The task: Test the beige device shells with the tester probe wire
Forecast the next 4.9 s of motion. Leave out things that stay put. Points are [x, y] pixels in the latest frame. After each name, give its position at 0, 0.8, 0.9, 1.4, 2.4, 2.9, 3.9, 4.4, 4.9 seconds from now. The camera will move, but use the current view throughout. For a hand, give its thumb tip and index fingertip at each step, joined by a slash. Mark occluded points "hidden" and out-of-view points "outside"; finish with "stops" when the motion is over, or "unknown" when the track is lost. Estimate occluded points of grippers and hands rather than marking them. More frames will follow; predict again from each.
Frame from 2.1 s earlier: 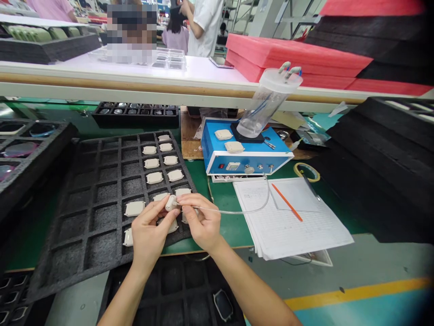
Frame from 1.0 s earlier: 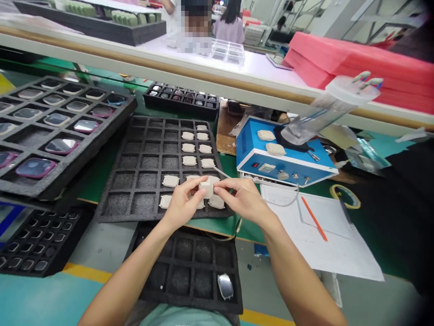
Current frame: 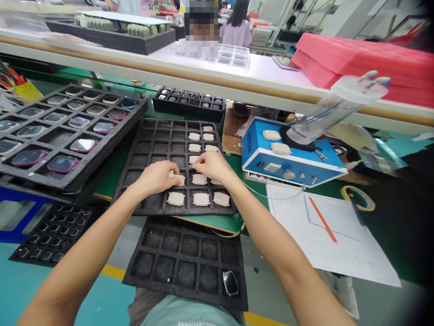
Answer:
beige device shell: [157, 173] [164, 177] [165, 179] [162, 175] [191, 183] [191, 183] [187, 183] [191, 180] [196, 176]
tester probe wire: [262, 194] [262, 194] [262, 194] [262, 194] [262, 194] [262, 194] [262, 194] [243, 179] [244, 170]
left hand: [179, 181]/[178, 177] [184, 176]/[179, 174] [186, 178]/[180, 176] [171, 166]/[174, 170] [190, 180]/[195, 176] [190, 180]/[197, 177] [187, 178]/[192, 176] unknown
right hand: [197, 166]/[196, 171] [189, 178]/[184, 182] [190, 180]/[186, 184] [203, 185]/[201, 188] [202, 191]/[200, 194] [202, 191]/[200, 193] [190, 184]/[202, 177] [264, 182]/[263, 186] [219, 172]/[222, 173]

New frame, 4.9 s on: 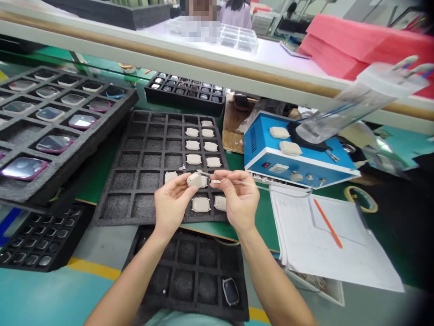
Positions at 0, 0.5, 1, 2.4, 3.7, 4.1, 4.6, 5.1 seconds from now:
beige device shell: [195, 180] [197, 179] [199, 180] [199, 179] [185, 171] [188, 171] [212, 180] [205, 185]
tester probe wire: [266, 186] [267, 199] [267, 198] [261, 195] [244, 193] [260, 206] stops
orange stick tool: [328, 223] [328, 223] [328, 223] [328, 223] [328, 223] [331, 207] [342, 215] [245, 202]
left hand: [200, 186]/[192, 174] [203, 186]/[194, 175] [205, 187]/[197, 175] [204, 186]/[197, 173] [189, 169]/[186, 162] [205, 176]/[189, 154] [218, 180]/[217, 173] [202, 177]/[218, 178]
right hand: [223, 177]/[226, 178] [218, 181]/[220, 180] [218, 181]/[213, 180] [218, 178]/[212, 179] [218, 186]/[214, 174] [338, 211]/[335, 210] [348, 218]/[339, 224] [252, 204]/[242, 203]

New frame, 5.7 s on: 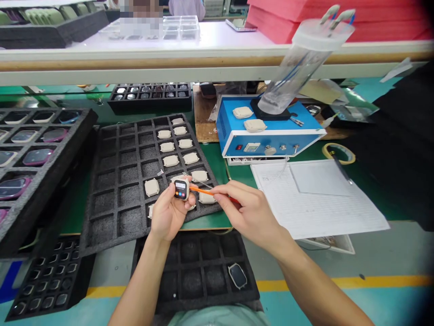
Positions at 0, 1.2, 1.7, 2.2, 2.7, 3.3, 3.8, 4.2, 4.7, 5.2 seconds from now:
beige device shell: [181, 188] hidden hidden [283, 127] stops
beige device shell: [152, 187] [152, 187] [152, 187] [152, 188] [136, 195] [143, 197] [140, 199] [145, 199] [156, 187] [167, 188]
tester probe wire: [247, 190] [247, 190] [247, 190] [247, 190] [247, 190] [247, 190] [247, 190] [247, 190] [246, 174] [247, 187]
orange stick tool: [214, 194] [321, 178] [321, 192] stops
left hand: [176, 181]/[191, 179] [294, 129]/[299, 119] [288, 134]/[294, 129] [157, 191]/[148, 189] [136, 189]/[139, 187] [144, 194]/[148, 187] [140, 194]/[148, 189] [155, 194]/[149, 187] [161, 191]/[153, 181] [173, 193]/[167, 182]
right hand: [217, 195]/[209, 195] [328, 184]/[323, 174] [294, 185]/[292, 181] [191, 191]/[190, 197] [159, 179]/[161, 179] [152, 196]/[157, 194] [137, 201]/[154, 188] [287, 177]/[292, 183] [197, 186]/[202, 181] [185, 187]/[187, 183]

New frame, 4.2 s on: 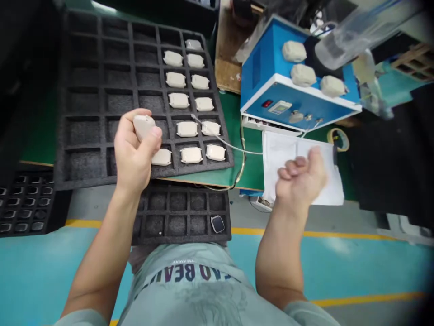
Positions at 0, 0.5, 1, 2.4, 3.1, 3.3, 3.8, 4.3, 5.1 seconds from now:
beige device shell: [144, 128] [159, 115] [173, 121] [178, 121] [179, 117] stops
tester probe wire: [248, 152] [263, 129] [255, 142] [254, 142] stops
left hand: [159, 125]/[147, 114] [167, 123]/[152, 109] [181, 131]/[171, 117] [183, 135]/[175, 118] [183, 131]/[172, 115] [183, 131]/[173, 115] [181, 132]/[172, 116] [183, 131]/[172, 116] [180, 127]/[171, 113]
right hand: [312, 137]/[313, 145] [223, 122]/[225, 120] [201, 124]/[201, 122] [202, 124]/[196, 123] [202, 119]/[197, 114] [201, 120]/[196, 114] [201, 119]/[197, 114] [202, 117]/[195, 115] [208, 117]/[199, 117]

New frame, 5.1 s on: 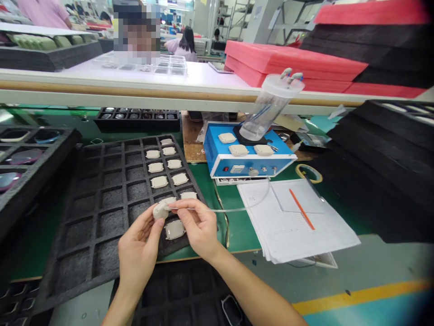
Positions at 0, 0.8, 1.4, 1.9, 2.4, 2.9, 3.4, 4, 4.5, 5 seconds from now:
beige device shell: [161, 211] [155, 168] [152, 146] stops
tester probe wire: [230, 210] [242, 214] [250, 216] [252, 215] [241, 218] stops
left hand: [164, 217]/[158, 204] [160, 153]/[154, 146] [15, 187]/[24, 192] unknown
right hand: [181, 208]/[176, 208] [190, 206]/[188, 206] [190, 212]/[188, 211] [194, 212]/[193, 209] [190, 213]/[183, 211] stops

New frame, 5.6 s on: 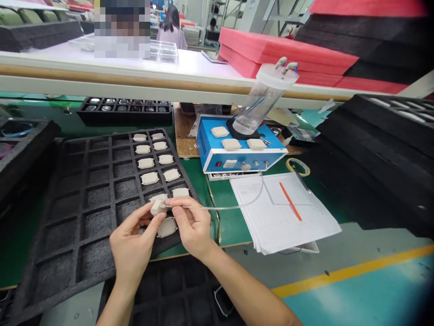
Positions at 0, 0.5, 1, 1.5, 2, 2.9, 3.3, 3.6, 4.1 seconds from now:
beige device shell: [159, 207] [159, 207] [159, 207] [155, 206] [152, 236] [114, 258] [95, 270] [98, 269] [105, 261]
beige device shell: hidden hidden hidden hidden hidden [139, 246] [132, 244] [135, 245] [131, 234]
left hand: [165, 213]/[154, 201] [165, 212]/[154, 200] [164, 213]/[154, 201] [156, 211]/[151, 199] [151, 239]/[154, 221] [135, 254]/[135, 247] [127, 250]/[130, 240] [132, 253]/[132, 244] [122, 245]/[121, 241]
right hand: [175, 208]/[167, 206] [175, 209]/[167, 205] [175, 208]/[167, 206] [173, 211]/[168, 198] [164, 235]/[156, 240] [155, 223]/[155, 227] [142, 250]/[137, 253] [145, 248]/[140, 250] [170, 239]/[171, 243]

